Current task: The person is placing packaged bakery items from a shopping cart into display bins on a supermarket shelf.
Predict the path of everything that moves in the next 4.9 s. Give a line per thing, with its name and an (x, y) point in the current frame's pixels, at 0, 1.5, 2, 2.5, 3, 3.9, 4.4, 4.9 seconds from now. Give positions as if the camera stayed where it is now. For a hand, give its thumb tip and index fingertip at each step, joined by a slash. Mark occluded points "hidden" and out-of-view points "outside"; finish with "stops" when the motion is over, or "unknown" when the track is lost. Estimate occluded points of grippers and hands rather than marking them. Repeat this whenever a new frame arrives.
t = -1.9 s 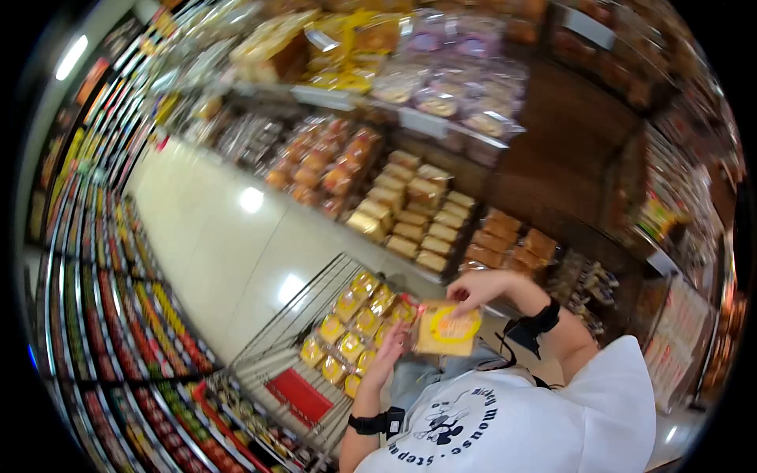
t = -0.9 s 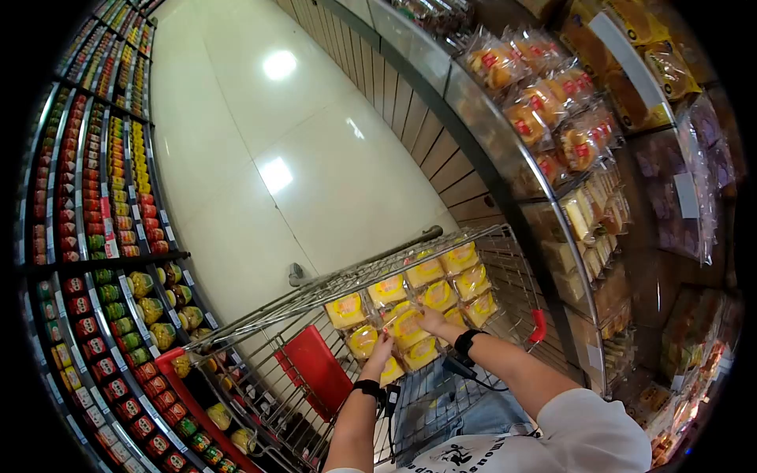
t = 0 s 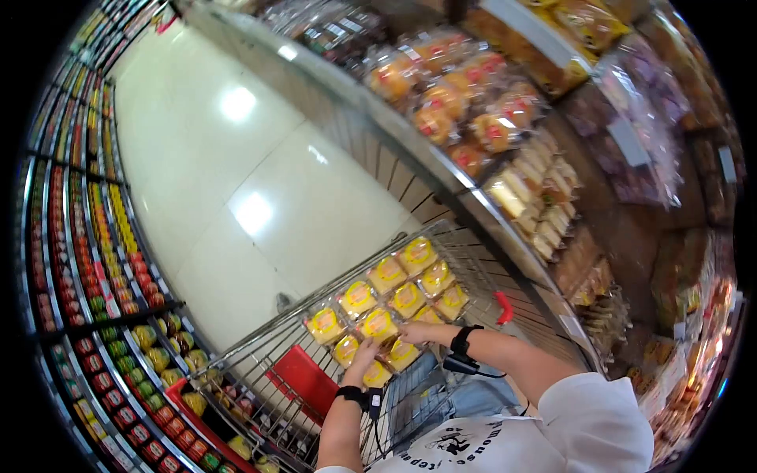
yellow-label wrapped cake slice: hidden (613, 337) (460, 359) (371, 321) (361, 303) (377, 323) stops
yellow-label wrapped cake slice: (577, 289) (577, 289) (577, 289) (577, 289) (577, 289) (577, 289) (567, 290) (601, 301)
left hand: (375, 342)/(374, 337) (594, 346)/(585, 317) (454, 381)/(438, 367) (359, 337)/(353, 331) (354, 318)/(345, 306) (466, 326)/(464, 315) (564, 334)/(564, 323) (535, 357)/(530, 345)
right hand: (400, 340)/(397, 332) (640, 326)/(639, 325) (488, 369)/(485, 336) (385, 322)/(386, 300) (372, 300)/(366, 290) (550, 329)/(543, 322) (580, 308)/(580, 292) (610, 306)/(610, 307)

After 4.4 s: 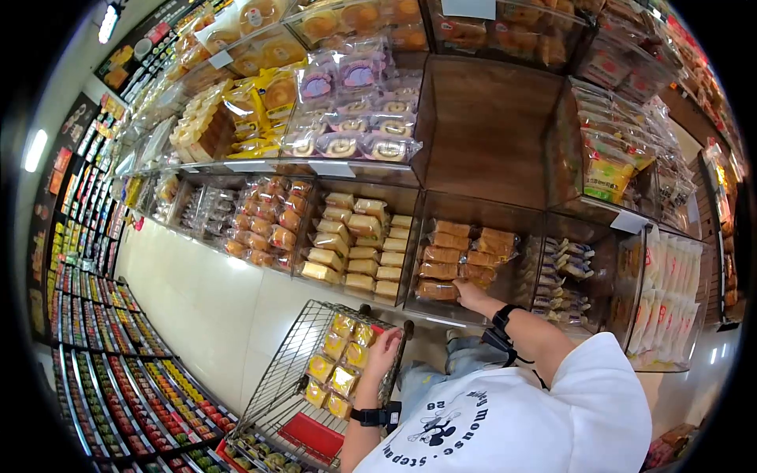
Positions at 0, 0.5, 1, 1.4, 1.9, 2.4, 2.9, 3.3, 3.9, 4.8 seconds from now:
yellow-label wrapped cake slice: (438, 290) (443, 287) (366, 355) (360, 370) (385, 369) (371, 369) stops
yellow-label wrapped cake slice: (479, 274) (479, 274) (479, 274) (479, 274) (479, 274) (479, 274) (479, 274) (479, 274) (476, 293) (442, 316)
left hand: (397, 340)/(398, 330) (380, 368)/(380, 359) (350, 371)/(351, 362) (348, 383)/(353, 383) (378, 381)/(384, 385) (361, 373)/(359, 368) (368, 378)/(365, 369) (375, 384)/(373, 379) (365, 347)/(365, 341) (380, 360)/(382, 345)
right hand: (460, 297)/(456, 282) (463, 285)/(467, 284) (376, 333)/(375, 333) (353, 360)/(354, 344) (371, 360)/(373, 351) (360, 365)/(363, 353) (352, 366)/(359, 358) (342, 353)/(340, 347) (480, 285)/(482, 271) (456, 306)/(446, 289)

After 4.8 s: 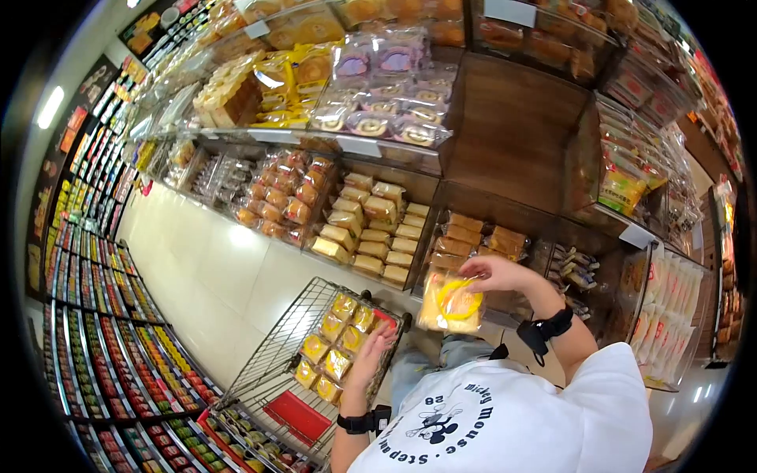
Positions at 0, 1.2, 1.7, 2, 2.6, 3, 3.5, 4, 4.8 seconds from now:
yellow-label wrapped cake slice: (452, 303) (352, 340) (341, 341) (337, 338) (346, 343) (346, 343) (346, 343) (346, 343) hidden
yellow-label wrapped cake slice: (447, 260) (447, 260) (447, 260) (447, 260) (447, 260) (447, 260) (449, 260) (444, 276) (323, 339)
left hand: (385, 340)/(388, 325) (340, 346)/(344, 345) (335, 351)/(332, 346) (341, 352)/(333, 338) (350, 356)/(352, 352) (349, 354)/(351, 349) (394, 336)/(393, 324) (388, 332)/(391, 323) (327, 354)/(326, 354)
right hand: (469, 291)/(460, 275) (344, 333)/(348, 322) (343, 338)/(339, 323) (347, 338)/(340, 326) (326, 342)/(326, 338) (423, 269)/(425, 261) (464, 270)/(470, 268) (475, 257)/(474, 263) (333, 335)/(336, 326)

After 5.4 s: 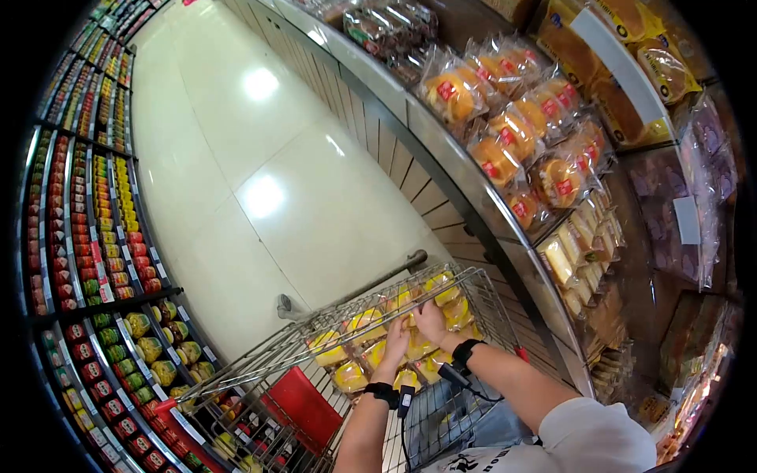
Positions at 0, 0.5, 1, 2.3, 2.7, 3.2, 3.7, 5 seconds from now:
yellow-label wrapped cake slice: (410, 317) (404, 310) (417, 338) stops
yellow-label wrapped cake slice: (596, 347) (596, 347) (596, 347) (591, 349) (632, 380) (548, 416) (466, 368) (441, 366)
left hand: (408, 328)/(406, 316) (401, 339)/(402, 319) (410, 359)/(407, 342) (543, 417)/(543, 404) (590, 410)/(591, 396) (538, 428)/(527, 403) (458, 376)/(447, 364) (463, 368)/(464, 349)
right hand: (415, 308)/(425, 298) (412, 308)/(418, 298) (443, 353)/(442, 344) (595, 360)/(594, 359) (637, 386)/(643, 379) (585, 399)/(578, 404) (478, 383)/(474, 368) (457, 373)/(454, 363)

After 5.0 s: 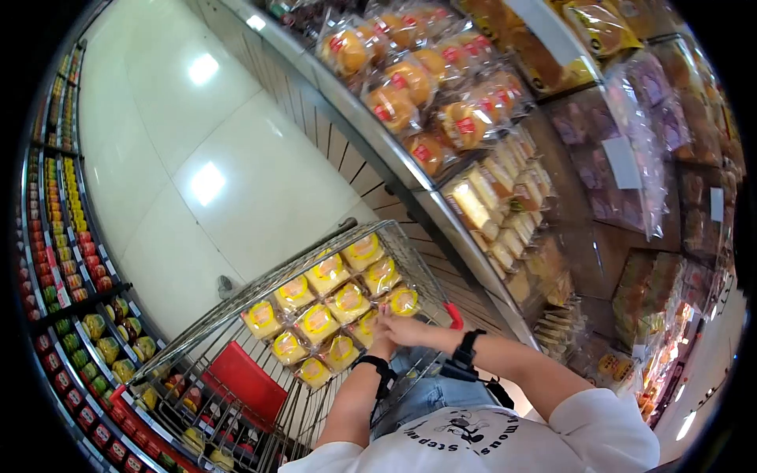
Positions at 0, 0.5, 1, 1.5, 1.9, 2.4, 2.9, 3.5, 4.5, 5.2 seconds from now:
yellow-label wrapped cake slice: (371, 328) (386, 337) hidden hidden hidden hidden hidden hidden hidden hidden
yellow-label wrapped cake slice: (535, 287) (535, 287) (519, 288) (572, 321) (578, 359) (477, 379) (399, 335) (386, 295) (388, 301) (405, 344)
left hand: (397, 329)/(395, 310) (374, 336)/(372, 326) (483, 378)/(482, 363) (564, 371)/(588, 351) (558, 369)/(560, 349) (455, 390)/(444, 374) (384, 343)/(368, 324) (378, 307)/(373, 284) (376, 309)/(376, 290) (390, 346)/(388, 335)
right hand: (385, 333)/(382, 323) (554, 318)/(552, 315) (520, 303)/(514, 306) (580, 323)/(577, 330) (614, 335)/(609, 336) (502, 365)/(508, 325) (401, 334)/(413, 313) (381, 269)/(387, 258) (382, 292)/(376, 279) (578, 310)/(579, 300)

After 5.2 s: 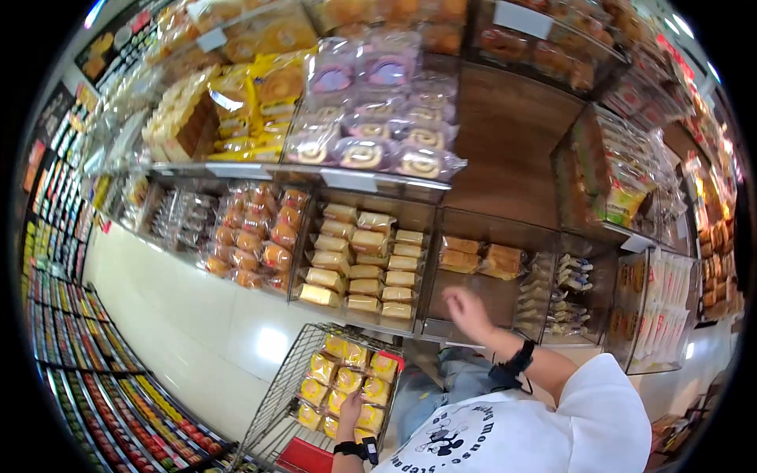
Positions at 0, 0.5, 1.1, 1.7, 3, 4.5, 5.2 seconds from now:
yellow-label wrapped cake slice: (459, 261) (459, 262) (474, 288) (354, 391) (357, 357) (383, 367) (383, 367)
yellow-label wrapped cake slice: (502, 266) (502, 266) (502, 266) (502, 266) (502, 266) (502, 266) (492, 280)
left hand: (359, 397)/(358, 391) (421, 368)/(418, 357) (409, 385)/(406, 375) (351, 402)/(349, 399) (322, 354)/(322, 357) (354, 379)/(348, 372) (394, 397)/(387, 388)
right hand: (450, 302)/(448, 292) (482, 264)/(481, 255) (503, 265)/(503, 267) (346, 376)/(345, 363) (357, 360)/(362, 344) (418, 319)/(414, 306) (500, 279)/(501, 268)

